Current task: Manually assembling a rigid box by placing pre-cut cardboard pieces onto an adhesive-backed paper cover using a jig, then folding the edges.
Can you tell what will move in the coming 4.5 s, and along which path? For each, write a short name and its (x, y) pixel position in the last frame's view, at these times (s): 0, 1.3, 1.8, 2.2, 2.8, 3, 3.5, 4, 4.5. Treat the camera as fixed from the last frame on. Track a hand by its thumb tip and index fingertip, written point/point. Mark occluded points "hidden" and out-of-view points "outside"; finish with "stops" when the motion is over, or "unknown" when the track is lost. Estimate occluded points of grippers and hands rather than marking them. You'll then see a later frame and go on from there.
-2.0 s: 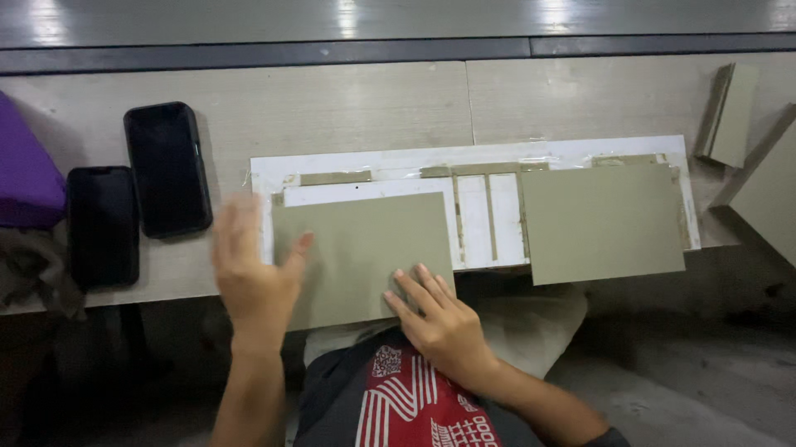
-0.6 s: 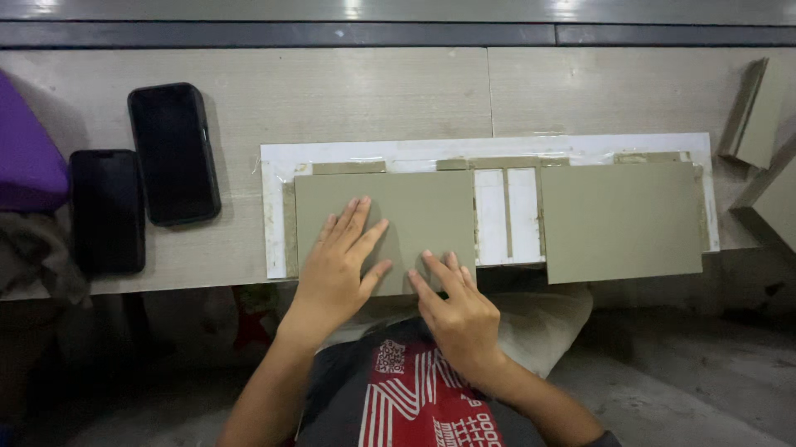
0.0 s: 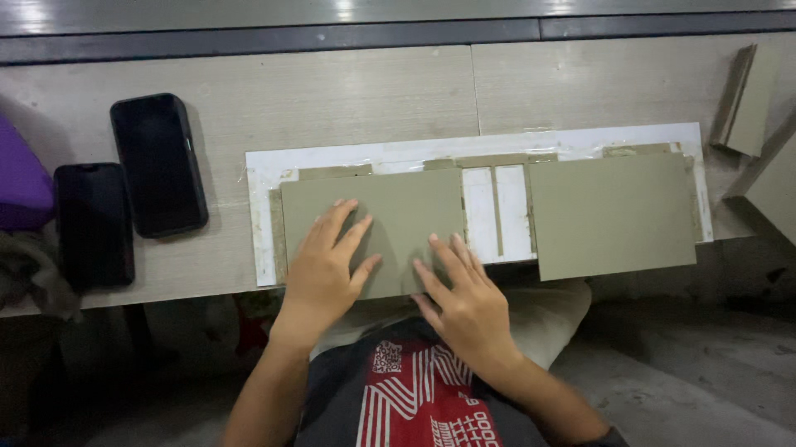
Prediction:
narrow grey cardboard strip: (752, 101) (779, 90) outside (529, 219) (532, 212) (533, 211) (541, 221) (545, 205) (545, 205)
narrow grey cardboard strip: hidden hidden (775, 92) (775, 92) (775, 92) (775, 92) (775, 92) (753, 83) (492, 215)
left hand: (376, 258)/(367, 217) (371, 243)/(370, 210) (392, 250)/(397, 222) (473, 248)/(489, 224) (501, 231)/(512, 206) (495, 227)/(510, 201) (482, 237)/(507, 198) (494, 228)/(517, 185) (443, 230)/(450, 203)
right hand: (420, 294)/(415, 264) (730, 113)/(776, 103) (750, 123)/outside (507, 265)/(518, 237) (497, 257)/(511, 234) (495, 261)/(509, 234) (652, 178)/(665, 175) (736, 120)/(774, 103) (491, 262)/(497, 237)

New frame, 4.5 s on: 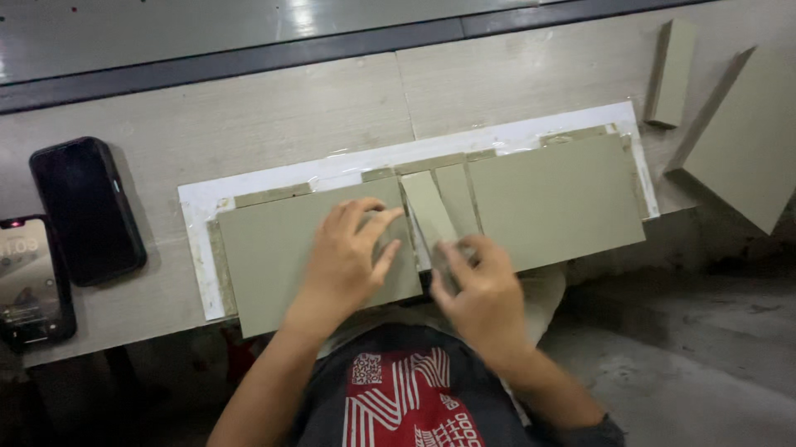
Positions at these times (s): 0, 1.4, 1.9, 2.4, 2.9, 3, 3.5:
left hand: (396, 242)/(399, 213) (421, 236)/(425, 204) (412, 230)/(423, 204) (410, 235)/(428, 204) (400, 217)/(420, 184) (394, 220)/(401, 189) (381, 255)/(367, 221)
right hand: (446, 267)/(448, 242) (464, 235)/(452, 216) (470, 226)/(458, 209) (456, 231)/(446, 224) (434, 238)/(432, 225) (433, 238)/(430, 223) (442, 236)/(433, 223)

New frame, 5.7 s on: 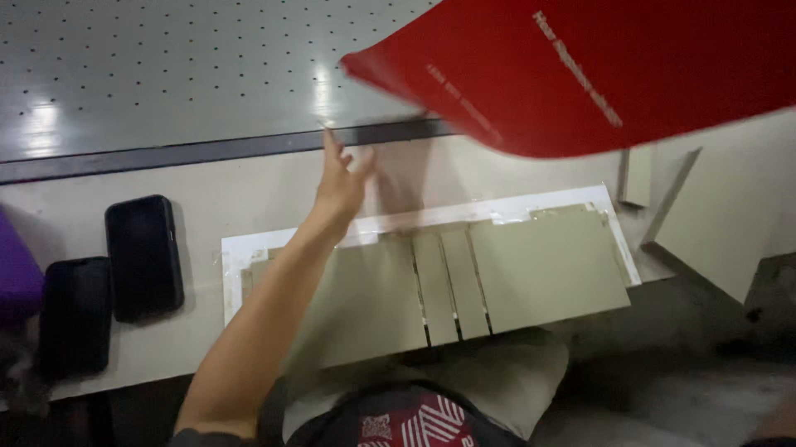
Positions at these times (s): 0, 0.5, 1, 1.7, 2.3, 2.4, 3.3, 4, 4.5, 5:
red printed paper cover: hidden (595, 141) (466, 279) (443, 299) (441, 297) (441, 298) (453, 296) (460, 296) stops
left hand: (370, 157)/(327, 132) (247, 156)/(227, 149) (132, 278)/(137, 258) (219, 313)/(224, 280) (219, 310)/(223, 280) (219, 310)/(224, 280) (239, 299)/(252, 271) (239, 299)/(255, 272) (250, 302)/(261, 273) (251, 302)/(261, 273)

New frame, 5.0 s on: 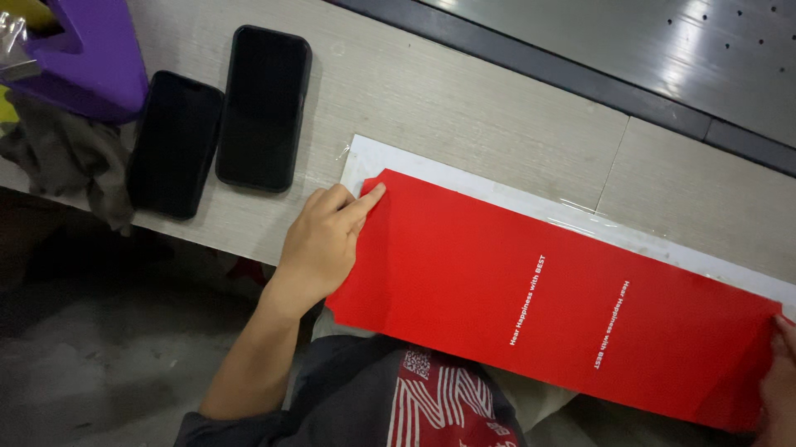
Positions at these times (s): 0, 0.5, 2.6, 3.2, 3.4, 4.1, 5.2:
red printed paper cover: (570, 313) (570, 314) (557, 292) (557, 292) (557, 292) (557, 292) (523, 282)
left hand: (357, 214)/(379, 185) (358, 216)/(379, 186) (552, 248)/(589, 207) (421, 202)/(402, 134) (505, 276)/(521, 221) (405, 261)/(369, 200) (696, 282)/(704, 264)
right hand: (779, 333)/(774, 313) (779, 330)/(775, 312) (589, 263)/(626, 220) (745, 291)/outside (597, 291)/(645, 256) (720, 345)/(775, 329) (656, 377)/(653, 371)

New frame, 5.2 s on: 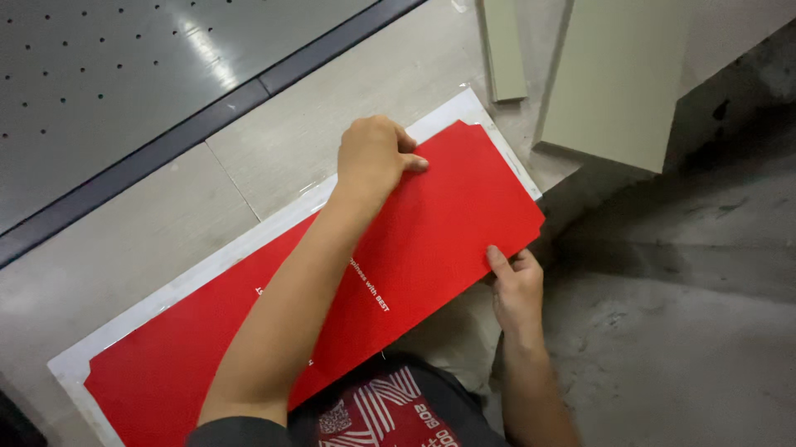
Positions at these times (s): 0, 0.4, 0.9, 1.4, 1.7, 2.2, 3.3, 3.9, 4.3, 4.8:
large grey cardboard panel: hidden hidden hidden hidden hidden hidden hidden (212, 158) outside outside
narrow grey cardboard strip: hidden hidden hidden hidden hidden hidden hidden (37, 254) outside outside
narrow grey cardboard strip: hidden hidden hidden hidden hidden hidden hidden (12, 274) outside outside
red printed paper cover: (330, 292) (331, 296) (332, 294) (333, 295) (331, 294) (321, 305) (330, 299) (50, 235) outside outside
left hand: (422, 166)/(414, 148) (421, 164)/(415, 148) (421, 163)/(416, 148) (423, 158)/(418, 147) (425, 151)/(420, 144) (298, 355)/(256, 289) outside outside outside (109, 430)/(43, 385)
right hand: (491, 246)/(494, 240) (492, 242)/(496, 237) (492, 241)/(495, 238) (489, 238)/(494, 237) (485, 232)/(486, 253) (498, 269)/(505, 218) (477, 301)/(465, 252) (482, 35)/outside outside (583, 165)/(626, 112)

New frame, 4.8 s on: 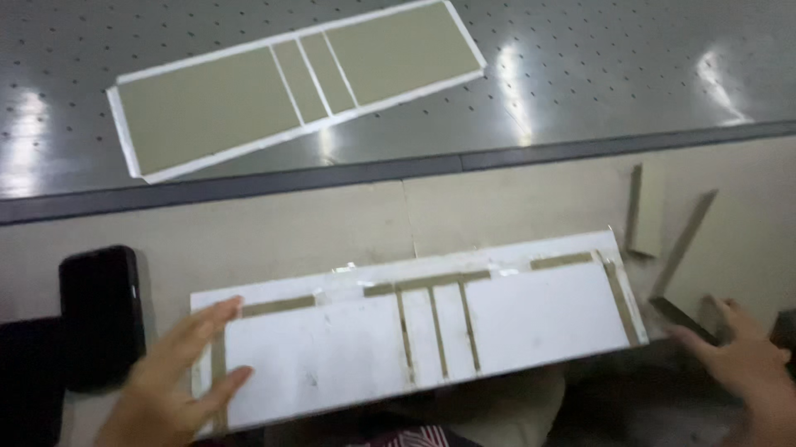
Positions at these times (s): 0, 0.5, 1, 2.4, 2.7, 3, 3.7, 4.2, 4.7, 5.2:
large grey cardboard panel: (734, 267) (588, 318) (549, 362) (545, 322) stops
large grey cardboard panel: hidden (736, 280) (736, 280) (736, 280) (736, 280) (745, 284) (315, 387) (316, 391) (314, 384) (323, 370)
left hand: (246, 375)/(233, 309) outside/(575, 428) (495, 352)/(492, 340) (507, 352)/(501, 318) (484, 330)/(503, 299) (463, 362)/(474, 334) (235, 379)/(234, 339) (302, 387)/(288, 362) (327, 387)/(297, 357) (325, 383)/(296, 356)
right hand: (667, 327)/(713, 299) (565, 390)/(570, 396) (578, 396)/(578, 385) (614, 392)/(623, 380) (698, 342)/(730, 316) (745, 338)/(739, 331) (389, 424)/(360, 415) (370, 433)/(349, 420) (368, 421)/(349, 411) (557, 291)/(558, 275)

